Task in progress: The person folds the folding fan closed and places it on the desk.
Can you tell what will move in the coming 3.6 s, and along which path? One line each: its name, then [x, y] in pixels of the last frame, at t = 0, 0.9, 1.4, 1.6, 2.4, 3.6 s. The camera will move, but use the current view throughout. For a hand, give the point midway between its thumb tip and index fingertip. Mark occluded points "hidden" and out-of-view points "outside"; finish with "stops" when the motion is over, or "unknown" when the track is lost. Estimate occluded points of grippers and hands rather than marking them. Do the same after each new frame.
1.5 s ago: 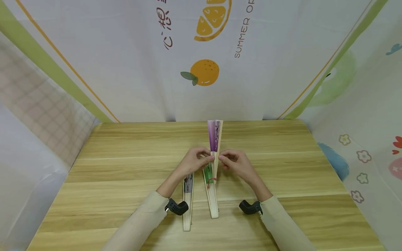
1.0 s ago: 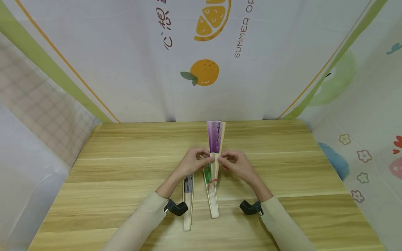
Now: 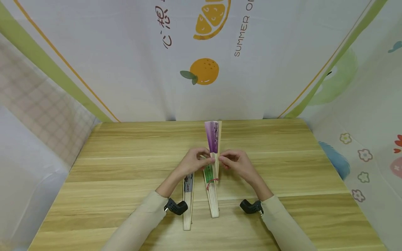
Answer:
purple folding fan: [215, 152] [214, 153] [215, 153] [214, 154] [214, 154] [229, 169]
left hand: [211, 160] [211, 160] [209, 161] [209, 161] [212, 160] [223, 175]
right hand: [217, 159] [216, 160] [215, 160] [215, 160] [213, 160] [228, 177]

